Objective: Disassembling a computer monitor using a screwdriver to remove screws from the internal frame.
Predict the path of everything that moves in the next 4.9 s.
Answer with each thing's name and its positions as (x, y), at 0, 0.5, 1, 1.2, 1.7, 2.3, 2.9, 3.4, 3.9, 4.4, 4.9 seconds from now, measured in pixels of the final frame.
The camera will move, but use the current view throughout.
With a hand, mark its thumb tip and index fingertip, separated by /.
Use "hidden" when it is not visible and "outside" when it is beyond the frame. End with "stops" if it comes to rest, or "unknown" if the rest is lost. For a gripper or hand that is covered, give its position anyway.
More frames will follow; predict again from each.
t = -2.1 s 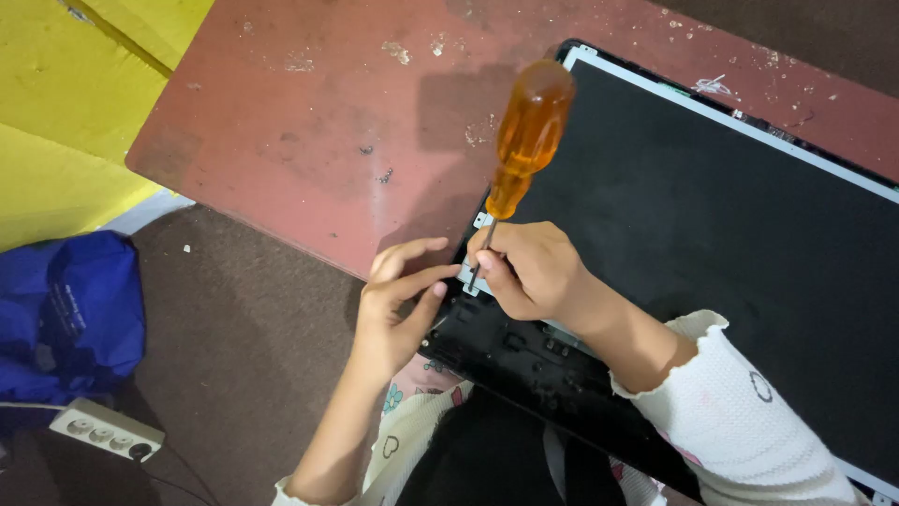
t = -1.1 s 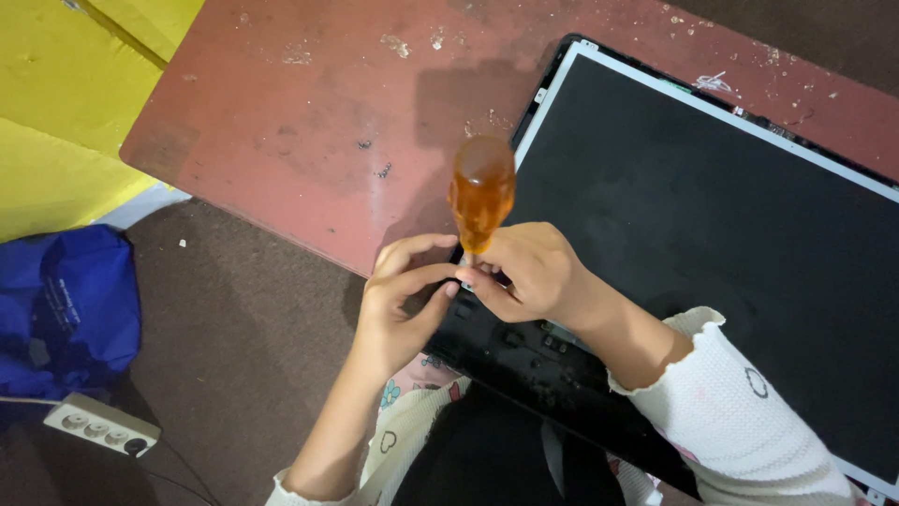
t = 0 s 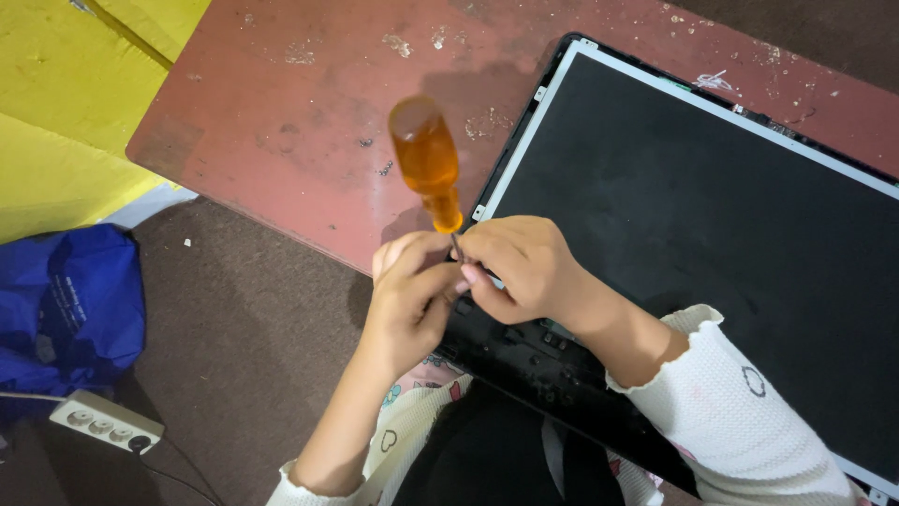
orange-handled screwdriver: (433, 174) (491, 176) (460, 145) (465, 135) (480, 144) (553, 112) (550, 148) (510, 192) (489, 216) (496, 187) (479, 183)
left hand: (466, 280)/(466, 280) (468, 275)/(472, 278) (470, 274)/(474, 271) (465, 272)/(470, 264) (473, 292)/(459, 279) (462, 280)/(460, 279) (467, 287)/(449, 256) (461, 285)/(453, 257) (457, 283)/(457, 266) stops
right hand: (468, 265)/(457, 255) (466, 258)/(470, 256) (469, 246)/(466, 239) (465, 239)/(466, 237) (467, 244)/(466, 240) (487, 232)/(483, 229) (484, 247)/(482, 237) (469, 255)/(470, 250) (476, 261)/(481, 263) (473, 259)/(474, 255) (473, 257)/(474, 255)

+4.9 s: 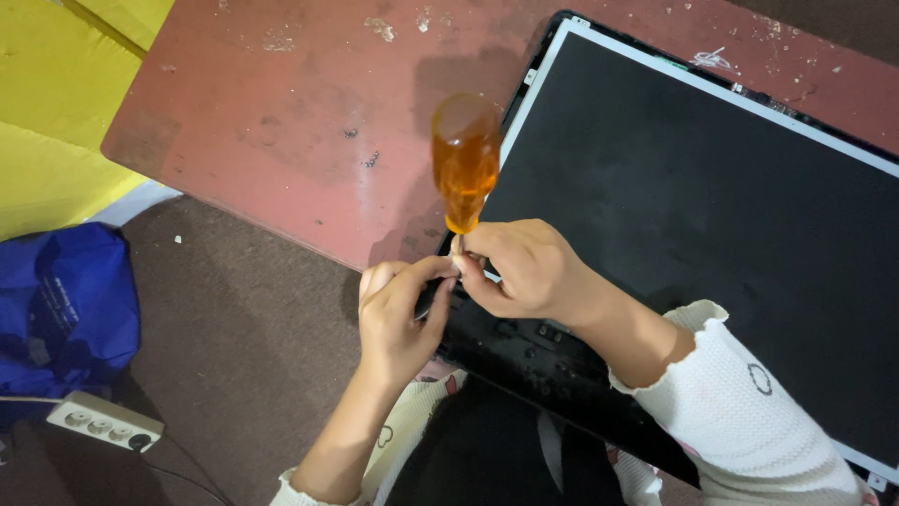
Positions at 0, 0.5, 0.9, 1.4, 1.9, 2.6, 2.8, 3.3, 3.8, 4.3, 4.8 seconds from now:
orange-handled screwdriver: (465, 174) (460, 212) (464, 238) (458, 183) (484, 191) (540, 256) (546, 222) (575, 178) (615, 191) (610, 131) (637, 133)
small dark screw: hidden hidden hidden hidden hidden hidden hidden hidden (426, 277) (434, 280) (446, 281)
left hand: (448, 279)/(449, 265) (446, 278)/(444, 264) (441, 279)/(445, 271) (457, 276)/(458, 273) (448, 270)/(463, 273) (459, 278)/(455, 271) (462, 274)/(459, 271) (394, 269)/(407, 255) (407, 276)/(416, 262) (451, 285)/(440, 273) (450, 287)/(448, 287)
right hand: (461, 252)/(462, 249) (452, 263)/(456, 258) (447, 277)/(460, 270) (445, 270)/(453, 273) (450, 271)/(466, 275) (445, 294)/(458, 290) (438, 289)/(457, 283) (451, 261)/(453, 268) (452, 263)/(452, 268) (488, 224)/(477, 248) (476, 239)/(470, 261)

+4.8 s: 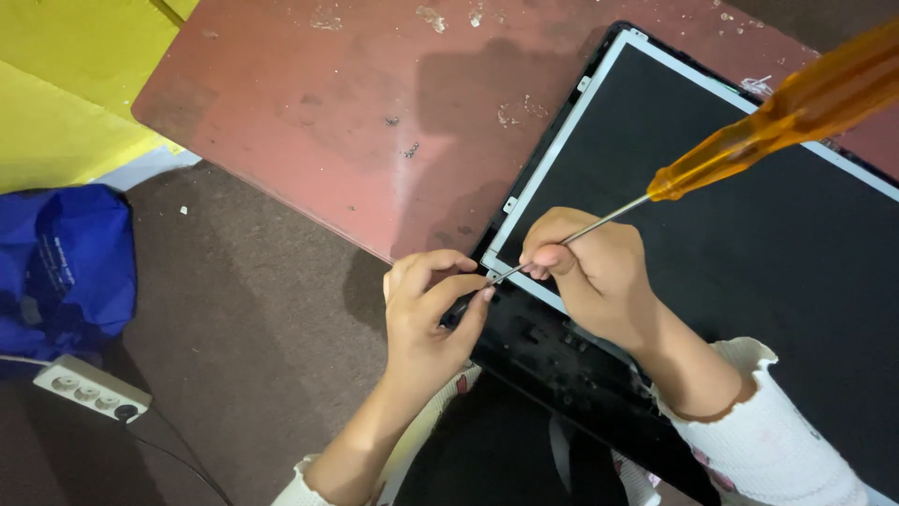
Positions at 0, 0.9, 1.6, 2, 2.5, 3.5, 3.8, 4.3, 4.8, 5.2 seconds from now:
orange-handled screwdriver: (723, 155) (744, 174) (643, 151) (635, 201) (540, 326) (560, 239) (527, 175) (603, 191) (589, 266) (536, 259)
left hand: (490, 289)/(489, 288) (490, 280)/(490, 277) (443, 293)/(467, 261) (458, 294)/(478, 268) (492, 286)/(492, 276) (483, 280)/(483, 251) (496, 267)/(500, 269) (507, 284)/(502, 262) (500, 274)/(505, 278) (547, 425)/(501, 218)
right hand: (540, 243)/(523, 265) (532, 236)/(535, 261) (513, 241)/(525, 267) (498, 264)/(511, 277) (498, 292)/(499, 295) (495, 276)/(522, 288) (497, 266)/(510, 266) (502, 266)/(516, 271) (513, 291)/(529, 300) (486, 299)/(537, 287)

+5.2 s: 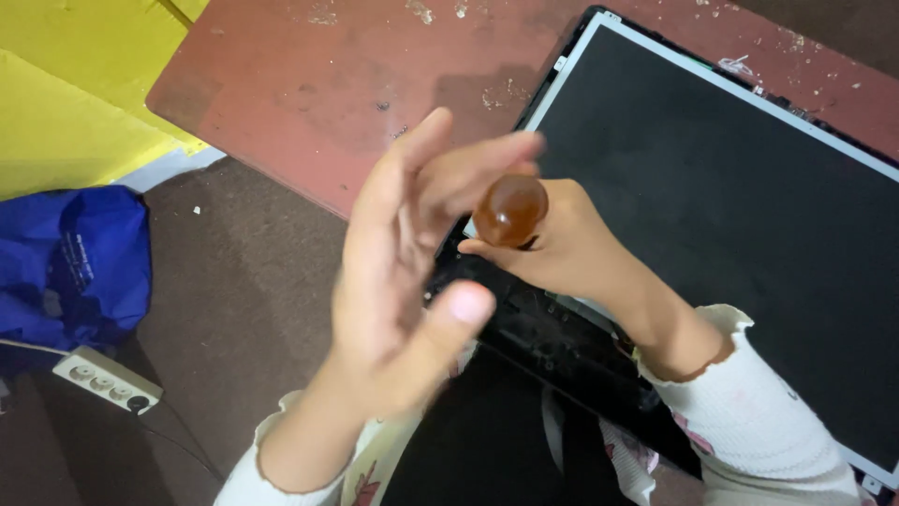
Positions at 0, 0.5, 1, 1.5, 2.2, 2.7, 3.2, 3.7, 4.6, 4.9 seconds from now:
orange-handled screwdriver: (508, 214) (525, 200) (501, 209) (475, 231) (508, 175) (492, 200) (518, 186) (486, 176) (450, 152) (453, 185)
left hand: (473, 291)/(437, 122) (518, 240)/(541, 166) (538, 220)/(498, 171) (524, 239)/(510, 193) (479, 135)/(530, 171) (436, 238)/(477, 171) (478, 207)/(503, 224) (464, 205)/(467, 187) (466, 212)/(461, 228) (430, 179)/(464, 231)
right hand: (463, 252)/(510, 241) (475, 245)/(468, 220) (462, 226)/(470, 227) (472, 245)/(486, 236) (607, 220)/(502, 203) (459, 206)/(541, 189) (466, 215)/(513, 179) (437, 182)/(505, 163) (408, 204)/(448, 114) (478, 125)/(429, 154)

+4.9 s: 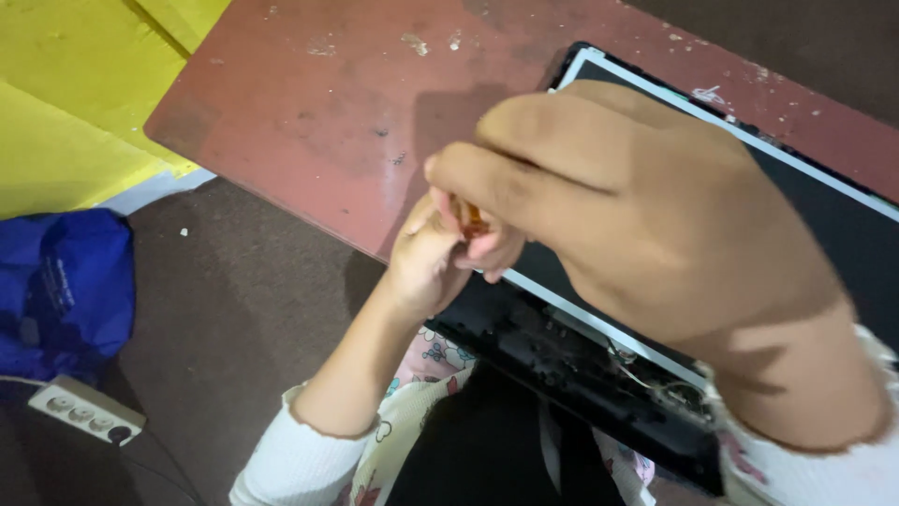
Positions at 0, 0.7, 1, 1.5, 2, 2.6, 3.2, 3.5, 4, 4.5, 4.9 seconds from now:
orange-handled screwdriver: (472, 219) (488, 250) (530, 276) (520, 269) (544, 182) (562, 147) (561, 124) (571, 120) (662, 175) (704, 210) (698, 180)
small dark screw: hidden hidden hidden hidden hidden (403, 156) (403, 156) (398, 158) (438, 191) (458, 188) (458, 180)
left hand: (451, 214)/(474, 257) (540, 247)/(512, 207) (613, 329)/(554, 300) (502, 253)/(514, 262) (591, 201)/(535, 210) (384, 212)/(357, 187) (394, 178)/(393, 154) (390, 168)/(391, 166) (437, 185)/(437, 195) (452, 188)/(451, 206) (458, 195)/(459, 208)
right hand: (504, 172)/(456, 196) (441, 317)/(546, 245) (600, 264)/(521, 244) (463, 279)/(589, 289) (496, 309)/(502, 280) (438, 125)/(422, 125) (437, 120)/(423, 126) (441, 115)/(427, 121) (512, 169)/(485, 172) (537, 187)/(509, 184) (536, 176)/(503, 185)

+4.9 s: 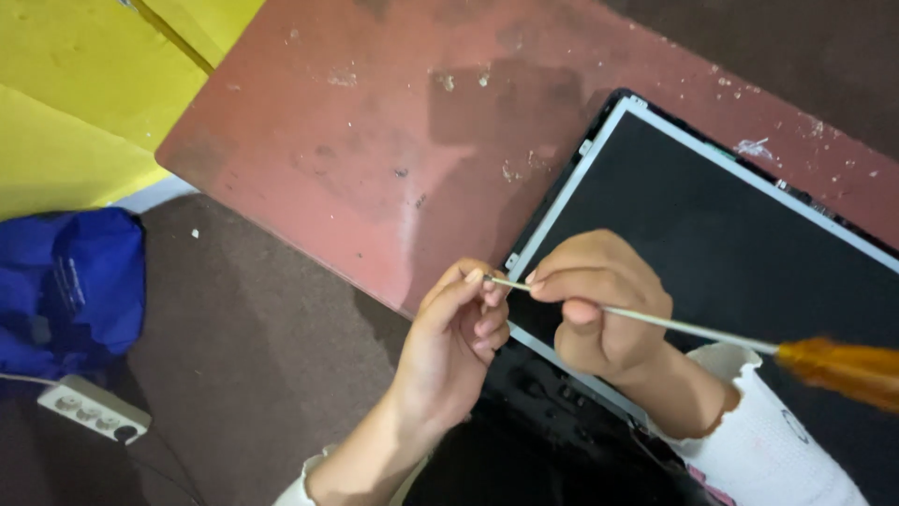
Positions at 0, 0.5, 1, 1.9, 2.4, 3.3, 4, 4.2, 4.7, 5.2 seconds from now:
orange-handled screwdriver: (773, 350) (758, 256) (708, 175) (638, 186) (576, 165) (528, 230) (590, 201) (586, 197) (554, 183) (541, 219)
small dark screw: (486, 277) (505, 281) (516, 258) hidden hidden hidden hidden hidden hidden hidden
left hand: (483, 277)/(483, 291) (499, 275)/(517, 272) (478, 271)/(488, 240) (526, 273)/(526, 248) (510, 253)/(520, 250) (505, 259)/(515, 259) (526, 263)/(530, 264) (528, 271)/(530, 248) (523, 257)/(529, 262) (536, 263)/(541, 262)
right hand: (578, 312)/(536, 292) (578, 277)/(537, 276) (549, 233)/(539, 249) (502, 253)/(521, 258) (516, 245)/(525, 249) (510, 257)/(528, 254) (528, 253)/(523, 243) (526, 253)/(537, 248) (539, 250)/(532, 244) (523, 263)/(521, 260)

